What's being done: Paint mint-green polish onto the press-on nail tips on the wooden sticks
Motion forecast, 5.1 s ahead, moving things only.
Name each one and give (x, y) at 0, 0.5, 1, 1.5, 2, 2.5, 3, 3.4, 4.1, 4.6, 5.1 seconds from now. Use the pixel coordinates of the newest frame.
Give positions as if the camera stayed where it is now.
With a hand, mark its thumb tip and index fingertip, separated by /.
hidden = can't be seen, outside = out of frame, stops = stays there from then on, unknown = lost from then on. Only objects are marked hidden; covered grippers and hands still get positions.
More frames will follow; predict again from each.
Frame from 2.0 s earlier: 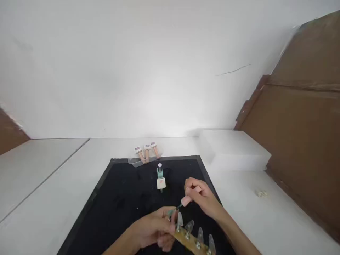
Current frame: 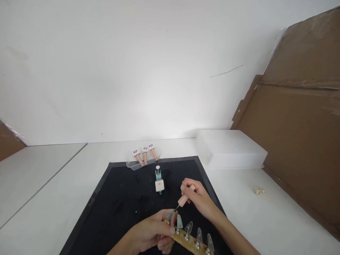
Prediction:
wooden stand with press-on nail tips: (188, 241) (189, 244) (188, 245) (191, 243) (191, 245) (191, 245) (190, 243) (187, 239) (185, 230) (184, 225) (182, 223)
pink-handled nail polish brush: (185, 197) (186, 198) (185, 198) (187, 206) (189, 206) (188, 207) (187, 209) (189, 195) (189, 191) stops
left hand: (176, 234)/(173, 227) (176, 238)/(173, 230) (176, 238)/(173, 230) (183, 254)/(178, 236) outside/(176, 238) outside/(178, 239) outside/(178, 237) (183, 243)/(174, 230) (178, 235)/(175, 222) (175, 229)/(169, 218) (166, 228)/(170, 212)
right hand: (180, 186)/(183, 196) (181, 186)/(183, 197) (180, 185)/(184, 196) (182, 196)/(185, 207) (181, 195)/(187, 207) (181, 198)/(188, 207) (180, 200)/(188, 210) (185, 182)/(189, 193) (185, 179)/(188, 190) stops

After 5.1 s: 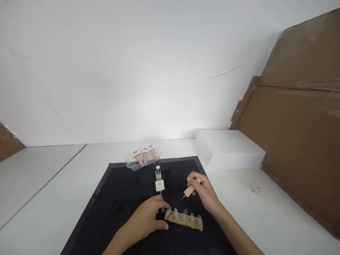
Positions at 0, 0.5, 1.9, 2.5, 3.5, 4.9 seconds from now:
pink-handled nail polish brush: (191, 188) (191, 188) (178, 193) (177, 193) (180, 189) (185, 185)
left hand: (167, 227)/(171, 211) (153, 192)/(157, 179) (156, 184)/(158, 179) (158, 186)/(159, 179) (159, 187)/(161, 180) (154, 192)/(160, 183)
right hand: (187, 176)/(190, 188) (186, 176)/(190, 188) (178, 196)/(174, 196) (177, 195)/(173, 195) (182, 183)/(178, 189) (189, 176)/(184, 184)

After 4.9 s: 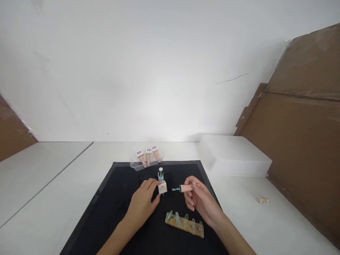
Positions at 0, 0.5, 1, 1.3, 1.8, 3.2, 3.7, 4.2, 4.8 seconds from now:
wooden stand with press-on nail tips: (184, 225) (184, 225) (182, 226) (181, 221) (181, 218) (174, 224) (177, 229) stops
pink-handled nail polish brush: (188, 188) (187, 187) (190, 185) (191, 184) (189, 185) (184, 191) (186, 202) (187, 199) (189, 198)
left hand: (156, 193)/(162, 185) (149, 201)/(159, 190) (168, 233)/(169, 221) (172, 226)/(170, 215) (181, 221)/(176, 213) (169, 212)/(166, 209) (171, 216)/(173, 211) stops
right hand: (192, 180)/(186, 187) (192, 179)/(187, 185) (194, 176)/(189, 183) (194, 176)/(189, 182) (192, 178)/(189, 183) (185, 185)/(182, 190) (189, 191)/(185, 205) (183, 190)/(183, 203) (185, 188)/(186, 201)

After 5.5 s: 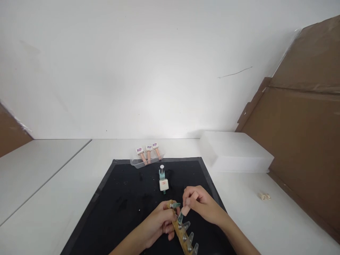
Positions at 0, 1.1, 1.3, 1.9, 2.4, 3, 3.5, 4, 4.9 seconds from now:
pink-handled nail polish brush: (189, 205) (190, 197) (190, 204) (189, 200) (190, 200) (189, 201) (191, 204) (189, 202) (192, 200)
left hand: (175, 219)/(178, 212) (178, 219)/(179, 215) (177, 221)/(178, 215) (178, 221)/(179, 215) (178, 221)/(178, 215) (179, 223)/(178, 217) stops
right hand: (184, 197)/(184, 209) (184, 189)/(186, 201) (186, 195)/(185, 206) (183, 190)/(186, 204) (184, 190)/(185, 204) (183, 192)/(185, 204) (185, 194)/(186, 207) (183, 192)/(185, 205) (186, 187)/(187, 202)

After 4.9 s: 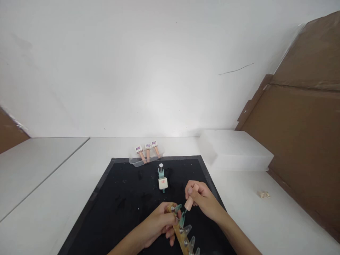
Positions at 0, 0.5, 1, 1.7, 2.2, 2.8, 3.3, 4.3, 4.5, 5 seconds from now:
wooden stand with press-on nail tips: (183, 237) (182, 237) (182, 238) (179, 232) (175, 230) (174, 228) (174, 225) (175, 227) (175, 228) (175, 223)
pink-handled nail polish brush: (191, 199) (189, 197) (191, 199) (191, 197) (190, 198) (188, 195) (190, 200) (190, 196) (185, 202) (183, 198)
left hand: (178, 223)/(179, 218) (179, 223)/(180, 218) (178, 224)/(179, 218) (174, 217)/(175, 212) (172, 213)/(169, 211) (170, 212)/(167, 212) (170, 210)/(167, 210) (170, 211)/(167, 211) (170, 212)/(166, 211) (168, 208)/(166, 205)
right hand: (185, 185)/(186, 201) (183, 187)/(186, 201) (185, 187)/(186, 201) (190, 184)/(187, 198) (189, 190)/(185, 202) (191, 188)/(179, 192) (185, 197)/(181, 196) (184, 191)/(185, 201) (180, 199)/(179, 205) (182, 195)/(177, 199)

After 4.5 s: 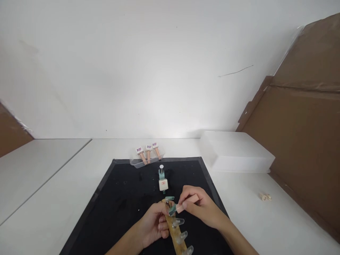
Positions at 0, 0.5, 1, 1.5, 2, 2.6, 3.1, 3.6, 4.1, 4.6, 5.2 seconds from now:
wooden stand with press-on nail tips: (175, 230) (175, 224) (176, 221) (176, 220) (176, 220) (175, 215) (176, 217) (175, 218) (177, 223) (178, 226) (179, 228)
pink-handled nail polish brush: (185, 204) (183, 200) (181, 198) (180, 199) (180, 198) (178, 196) (180, 197) (180, 197) (192, 190) (188, 204) (191, 203)
left hand: (171, 213)/(166, 213) (168, 210)/(167, 207) (168, 206)/(169, 201) (167, 207)/(168, 198) (168, 206)/(168, 200) (167, 202)/(167, 196) (168, 203)/(168, 195) (168, 204)/(167, 199) (170, 210)/(170, 203) (171, 211)/(172, 205) (171, 213)/(172, 207)
right hand: (180, 201)/(179, 207) (182, 197)/(177, 201) (179, 198)/(177, 198) (177, 203)/(178, 201) (179, 196)/(176, 199) (178, 197)/(175, 196) (179, 202)/(179, 200) (181, 199)/(178, 203) (191, 194)/(190, 190) (187, 204)/(185, 203) (189, 205)/(188, 204)

